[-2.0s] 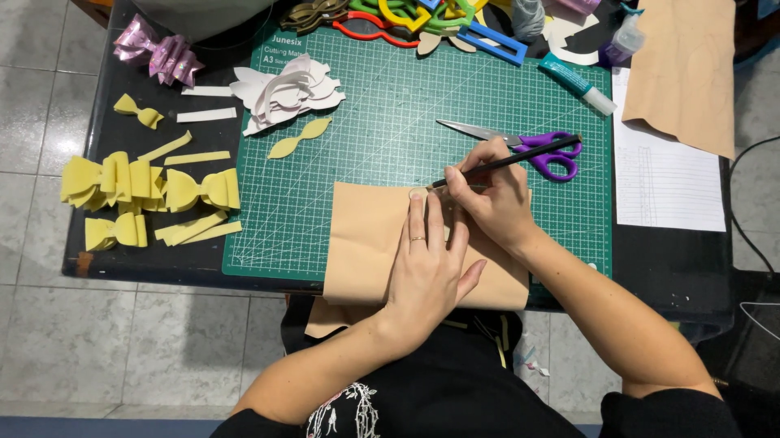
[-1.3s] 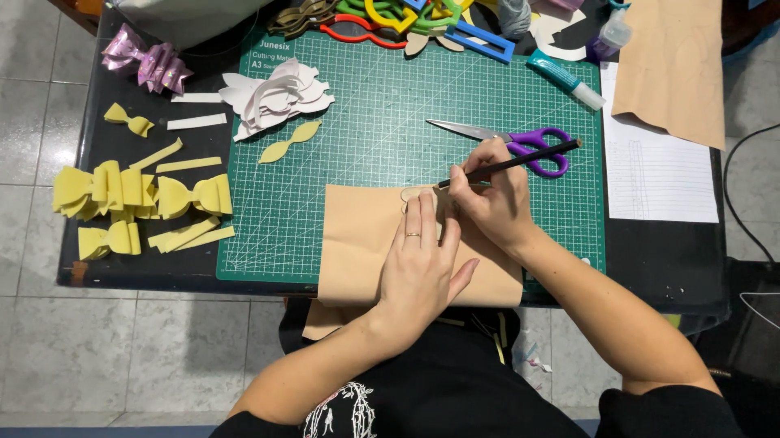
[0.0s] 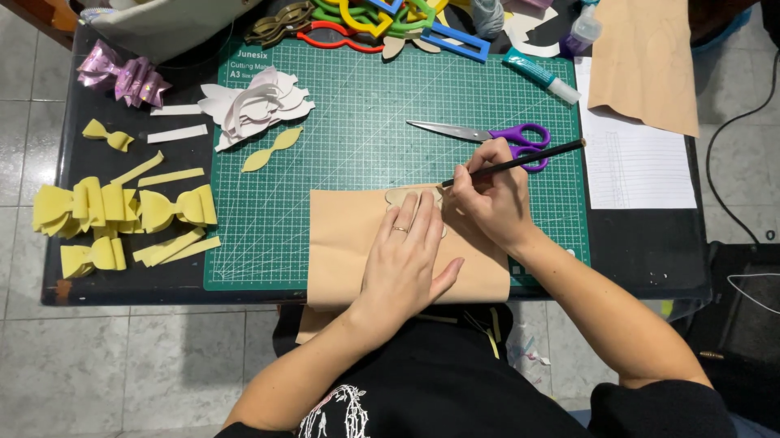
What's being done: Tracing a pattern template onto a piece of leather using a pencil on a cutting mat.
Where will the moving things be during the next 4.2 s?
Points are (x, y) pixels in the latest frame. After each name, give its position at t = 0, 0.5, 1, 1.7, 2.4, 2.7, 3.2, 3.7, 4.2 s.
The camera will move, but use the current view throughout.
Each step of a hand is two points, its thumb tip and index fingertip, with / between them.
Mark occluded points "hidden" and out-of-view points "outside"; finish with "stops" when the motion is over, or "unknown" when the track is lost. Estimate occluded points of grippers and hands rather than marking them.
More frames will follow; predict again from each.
black pencil: (511, 164) (539, 160) (519, 155) (511, 157) (513, 157) (513, 158) (531, 161) (506, 341) (494, 350)
right hand: (456, 168)/(472, 170) (483, 152)/(497, 140) (458, 175)/(474, 174) (453, 177)/(466, 176) (455, 171)/(470, 168) (453, 172)/(468, 169) (468, 166)/(486, 163) (451, 285)/(483, 295) (457, 283)/(467, 317)

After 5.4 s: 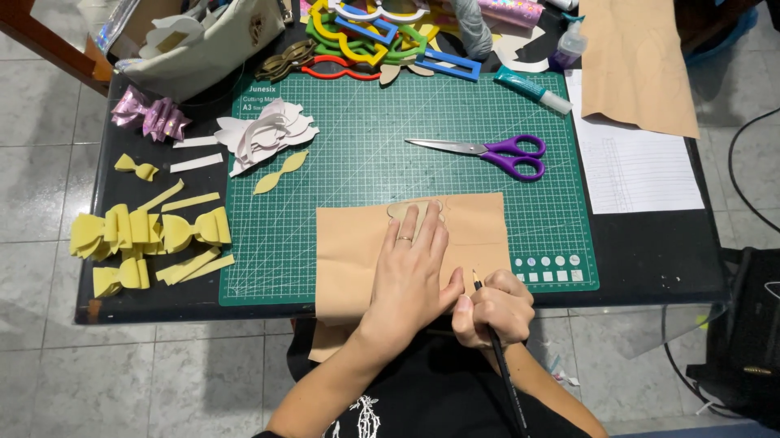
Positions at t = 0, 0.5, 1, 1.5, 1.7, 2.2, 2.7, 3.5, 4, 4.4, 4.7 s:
black pencil: (500, 358) (515, 346) (529, 291) (557, 180) (544, 190) (528, 199) (527, 200) (529, 203) (531, 203) (542, 208) (534, 216)
left hand: (457, 276)/(438, 223) (447, 288)/(441, 219) (434, 246)/(441, 217) (426, 249)/(442, 219) (428, 249)/(444, 218) (430, 246)/(448, 216) (430, 247)/(448, 217) (430, 249)/(451, 217) (430, 248)/(450, 217) (430, 248)/(448, 221) (435, 242)/(453, 222)
right hand: (464, 296)/(473, 323) (497, 320)/(459, 318) (471, 249)/(482, 249) (484, 191)/(500, 182) (474, 193)/(489, 192) (464, 203)/(479, 202) (462, 205)/(478, 204) (465, 207)/(480, 207) (466, 212)/(482, 211) (472, 210)/(486, 212) (465, 213)/(479, 215)

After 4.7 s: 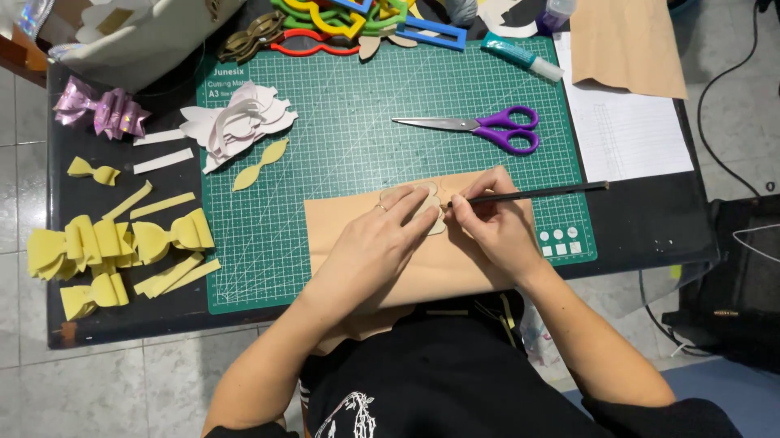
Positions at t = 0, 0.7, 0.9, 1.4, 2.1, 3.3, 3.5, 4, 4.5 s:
black pencil: (524, 196) (522, 201) (524, 201) (522, 201) (553, 199) (525, 211) (528, 212) (525, 213) (520, 213)
left hand: (422, 231)/(439, 208) (424, 233)/(441, 211) (422, 232)/(439, 213) (422, 230)/(438, 211) (425, 234)/(441, 219) (416, 236)/(440, 224) stops
right hand: (451, 197)/(467, 198) (451, 202)/(469, 202) (452, 203)/(470, 203) (454, 206)/(471, 208) (481, 193)/(501, 177) (456, 211)/(473, 213) (460, 210)/(478, 213) (458, 219)/(476, 220) (453, 224)/(471, 224)

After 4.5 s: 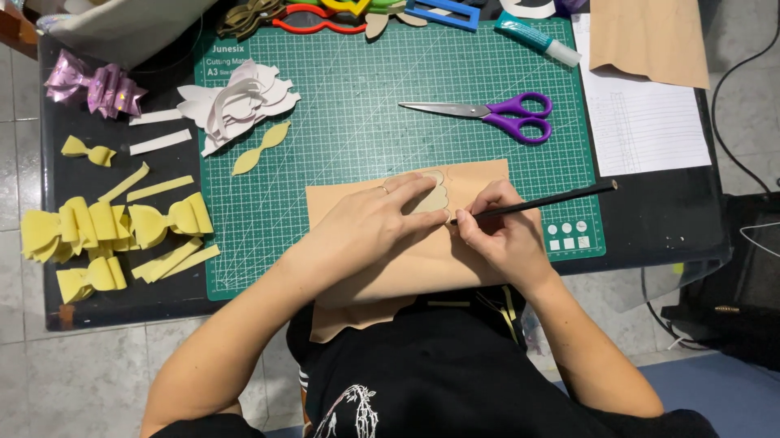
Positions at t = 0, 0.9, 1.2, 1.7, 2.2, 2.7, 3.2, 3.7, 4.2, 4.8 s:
black pencil: (530, 204) (508, 205) (502, 204) (488, 205) (481, 215) (579, 160) (429, 156) (429, 165) stops
left hand: (429, 225)/(445, 214) (417, 225)/(434, 217) (414, 224)/(432, 216) (409, 225)/(421, 220) (410, 225)/(416, 224) (412, 232)/(423, 210) (487, 278)/(429, 235) (484, 272)/(428, 231) (486, 274)/(430, 230) (485, 271)/(430, 222)
right hand: (460, 213)/(479, 213) (441, 219)/(457, 215) (435, 219)/(451, 215) (422, 222)/(438, 218) (414, 230)/(431, 222) (478, 159)/(504, 152) (386, 207)/(397, 190) (385, 214)/(398, 200) stops

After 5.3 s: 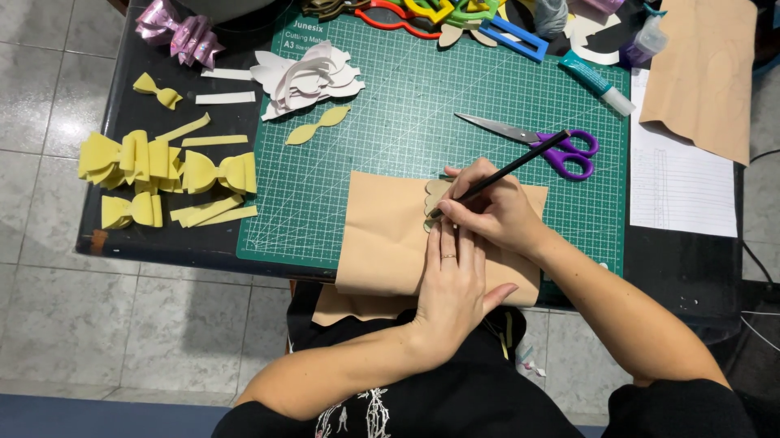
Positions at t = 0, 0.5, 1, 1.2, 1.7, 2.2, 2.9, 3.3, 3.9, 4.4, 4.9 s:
black pencil: (497, 176) (502, 174) (496, 170) (496, 169) (498, 169) (502, 170) (505, 167) (561, 168) (549, 276) (522, 275) (477, 275)
scalloped beige pattern template: (453, 208) (453, 208) (453, 208) (453, 208) (453, 208) (453, 208) (453, 208) (453, 208) (454, 215) (435, 197) (395, 212)
left hand: (515, 287)/(472, 232) (517, 286)/(470, 233) (515, 286)/(470, 235) (515, 286)/(471, 231) (515, 287)/(470, 231) (516, 289)/(471, 233) (517, 289)/(472, 231) (499, 281)/(470, 234) (454, 234)/(454, 187) (427, 204)/(424, 184) (388, 215)/(372, 213)
right hand: (440, 205)/(456, 196) (443, 200)/(461, 194) (441, 198)/(456, 190) (439, 197)/(454, 189) (440, 192)/(455, 185) (443, 191)/(459, 185) (447, 182)/(464, 178) (487, 166)/(509, 157) (546, 238)/(534, 217) (519, 238)/(517, 219) (453, 244)/(451, 223)

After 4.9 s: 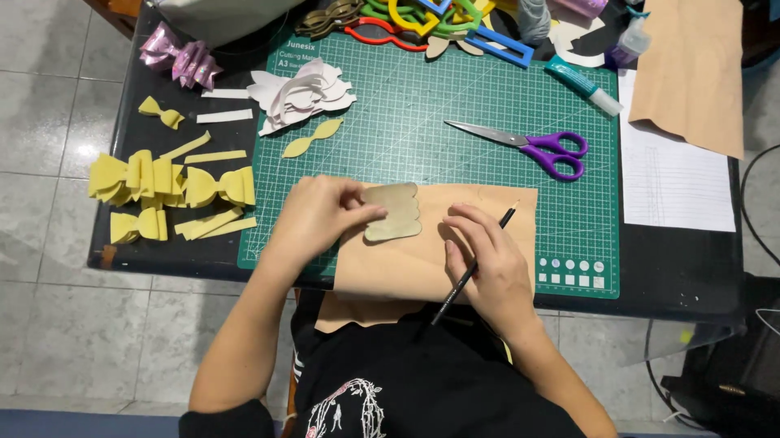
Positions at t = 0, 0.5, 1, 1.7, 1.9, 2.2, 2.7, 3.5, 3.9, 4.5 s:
black pencil: (472, 270) (464, 265) (445, 263) (447, 262) (447, 262) (448, 262) (440, 245) stops
right hand: (448, 241)/(445, 219) (442, 239)/(428, 217) (409, 249)/(404, 223) (409, 248)/(405, 222) (410, 247)/(409, 222) (409, 250)/(416, 228) (405, 231)/(418, 196) (400, 233)/(410, 197) (402, 234)/(414, 198) (396, 234)/(402, 212)

